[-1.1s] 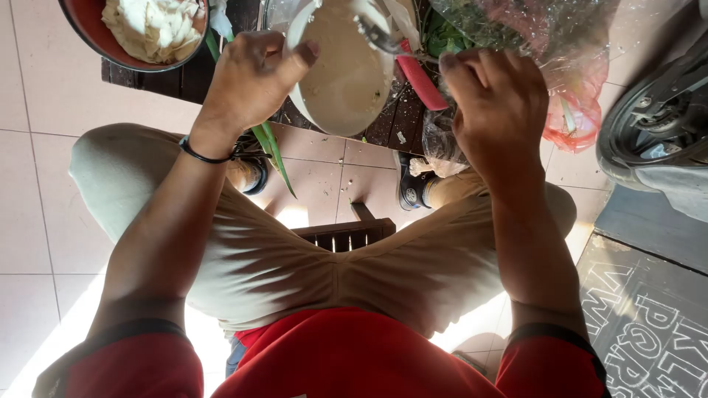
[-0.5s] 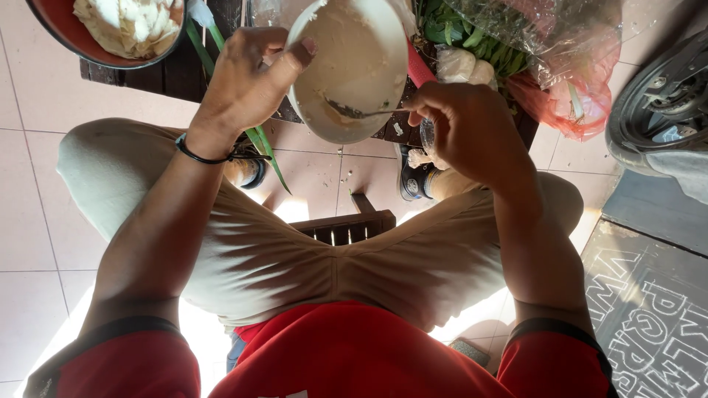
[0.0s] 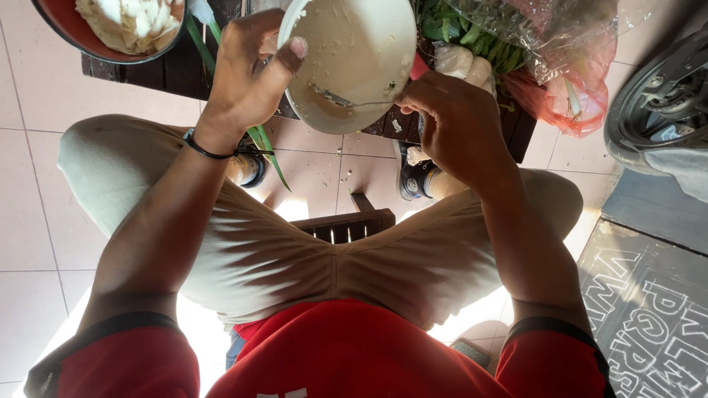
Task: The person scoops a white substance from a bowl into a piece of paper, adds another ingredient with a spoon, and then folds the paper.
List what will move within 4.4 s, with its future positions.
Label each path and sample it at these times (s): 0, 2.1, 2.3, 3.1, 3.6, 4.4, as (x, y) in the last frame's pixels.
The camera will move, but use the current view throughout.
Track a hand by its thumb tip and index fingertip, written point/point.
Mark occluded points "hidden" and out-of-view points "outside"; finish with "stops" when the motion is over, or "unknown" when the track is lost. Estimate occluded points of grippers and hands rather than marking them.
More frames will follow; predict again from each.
white bowl: (348, 61) hidden hidden hidden outside outside
metal spoon: (363, 104) (473, 26) (464, 31) (443, 21) (447, 17) (372, 71)
thin white paper-like wrapper: hidden hidden hidden outside (316, 53) (319, 62)
right hand: (419, 100)/(403, 100) (477, 60)/(471, 50) (470, 66)/(466, 58) (452, 61)/(447, 55) (457, 68)/(453, 60) (400, 97)/(394, 89)

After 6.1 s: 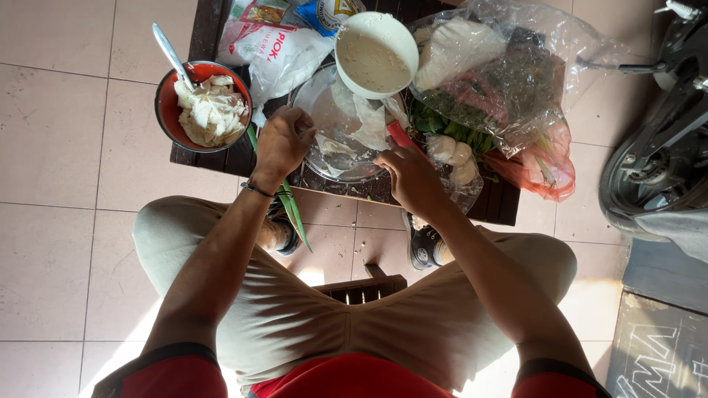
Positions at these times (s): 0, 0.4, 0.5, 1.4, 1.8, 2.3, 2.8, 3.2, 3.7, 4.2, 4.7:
white bowl: (376, 55) (376, 55) (376, 55) (376, 55) (376, 55) (376, 55) (376, 55) (376, 55) (376, 55) (376, 55) (374, 70)
metal spoon: (361, 161) (368, 165) (370, 164) (361, 162) (353, 151) (366, 167) (350, 150) (356, 163) (364, 161) (397, 142) (442, 118)
left hand: (316, 132)/(309, 127) (316, 131)/(309, 126) (315, 131)/(308, 125) (315, 131)/(308, 125) (313, 131)/(308, 126) (313, 130)/(306, 126) (311, 131)/(304, 127) (313, 131)/(305, 127) (313, 130)/(304, 125) (324, 84)/(308, 78) (335, 76)/(338, 58)
right hand: (387, 166)/(380, 162) (395, 173)/(386, 169) (395, 171)/(388, 170) (383, 171)/(376, 162) (377, 162)/(365, 150) (392, 172)/(382, 168) (370, 163)/(361, 155) (383, 162)/(373, 160) (395, 168)/(382, 163) (446, 156)/(424, 151) (471, 136)/(460, 123)

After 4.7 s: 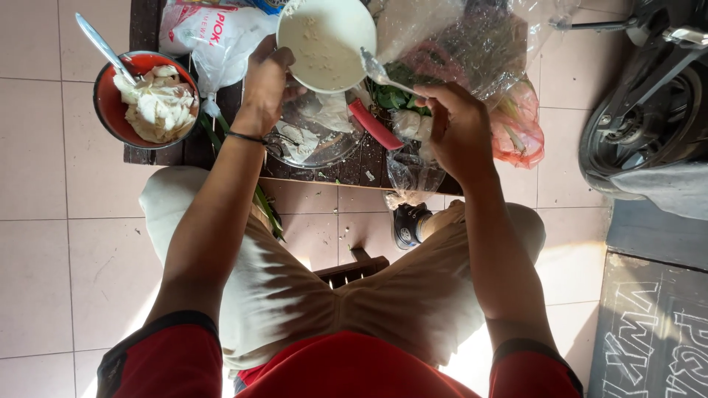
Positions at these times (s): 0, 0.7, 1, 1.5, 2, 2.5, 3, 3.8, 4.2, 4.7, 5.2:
white bowl: (326, 43) (323, 129) (321, 123) (319, 101) (319, 44) (317, 51) stops
metal spoon: (398, 84) (360, 100) (360, 118) (341, 142) (379, 92) (327, 141) (318, 134) (337, 139) (321, 136) (321, 139) (324, 149)
left hand: (291, 55)/(294, 37) (318, 91)/(317, 96) (315, 90)/(316, 83) (305, 69)/(301, 57) (286, 34)/(293, 47) (277, 86)/(269, 85) (279, 114)/(265, 110) stops
right hand: (430, 100)/(417, 88) (387, 105)/(379, 98) (398, 122)/(384, 117) (376, 138)/(362, 142) (396, 117)/(390, 104) (354, 150)/(341, 142) (352, 149)/(333, 136) (375, 150)/(353, 140) (353, 141)/(336, 137) (362, 142)/(340, 137) (351, 144)/(337, 147)

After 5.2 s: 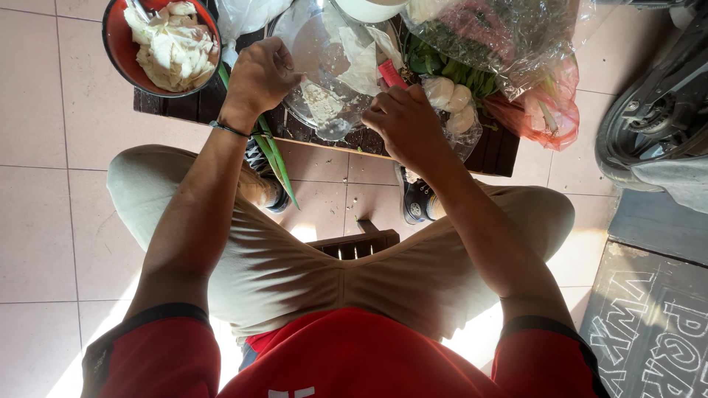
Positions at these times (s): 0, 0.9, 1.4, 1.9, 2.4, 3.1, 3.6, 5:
metal spoon: (352, 122) (353, 107) (351, 106) (350, 106) (355, 107) (330, 98) (355, 103) (347, 116)
right hand: (382, 119)/(366, 121) (386, 107)/(368, 110) (384, 103)/(367, 102) (390, 107)/(369, 104) (391, 103)/(372, 103) (349, 100)/(347, 96) (390, 95)/(381, 99) (365, 116)/(364, 117)

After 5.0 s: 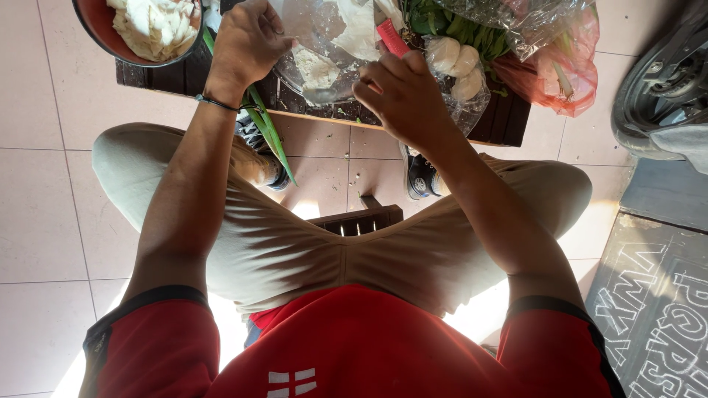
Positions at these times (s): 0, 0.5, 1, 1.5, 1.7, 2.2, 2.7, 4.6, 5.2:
metal spoon: (344, 88) (338, 84) (345, 92) (348, 99) (350, 97) (366, 77) (374, 76) hidden hidden
left hand: (295, 40)/(276, 33) (293, 41)/(277, 34) (292, 44)/(276, 26) (305, 104)/(319, 30) (309, 103)/(321, 29) (319, 82)/(315, 15) (290, 37)/(290, 26) (298, 42)/(298, 32) (307, 46)/(311, 23)
right hand: (363, 87)/(361, 89) (358, 85)/(354, 83) (379, 92)/(360, 89) (374, 90)/(362, 93) (373, 89)/(363, 92) (394, 73)/(384, 75) (409, 77)/(391, 74) outside (361, 77)/(356, 49)

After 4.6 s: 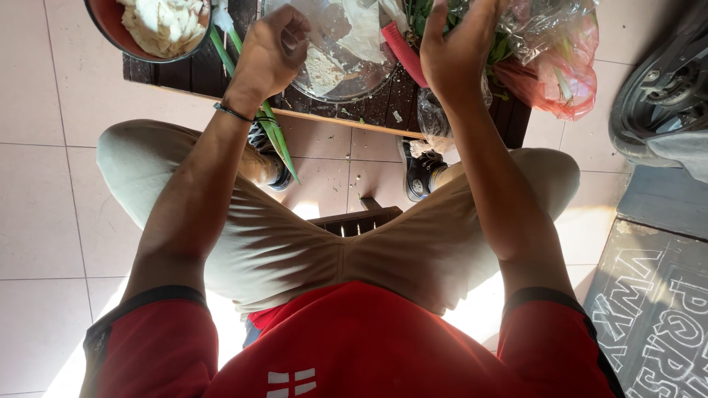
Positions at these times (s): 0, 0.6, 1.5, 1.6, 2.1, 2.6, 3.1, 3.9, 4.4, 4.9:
thin white paper-like wrapper: (324, 71) (326, 73) (329, 75) (328, 76) (330, 72) (327, 74) (331, 77) (359, 65) (362, 72) (356, 75)
left hand: (304, 42)/(305, 33) (314, 46)/(319, 24) (334, 74)/(337, 53) (334, 77)/(336, 56) (320, 62)/(320, 53) (321, 60)/(321, 52) (333, 68)/(325, 54) (350, 64)/(342, 45) (352, 69)/(355, 56) (348, 64)/(352, 60)
right hand: outside (367, 77)/(363, 49) (334, 76)/(337, 32) (336, 76)/(337, 36) (338, 79)/(330, 41) (344, 82)/(326, 57) (353, 83)/(333, 65) (371, 79)/(369, 56) (368, 79)/(369, 58) (365, 78)/(360, 67)

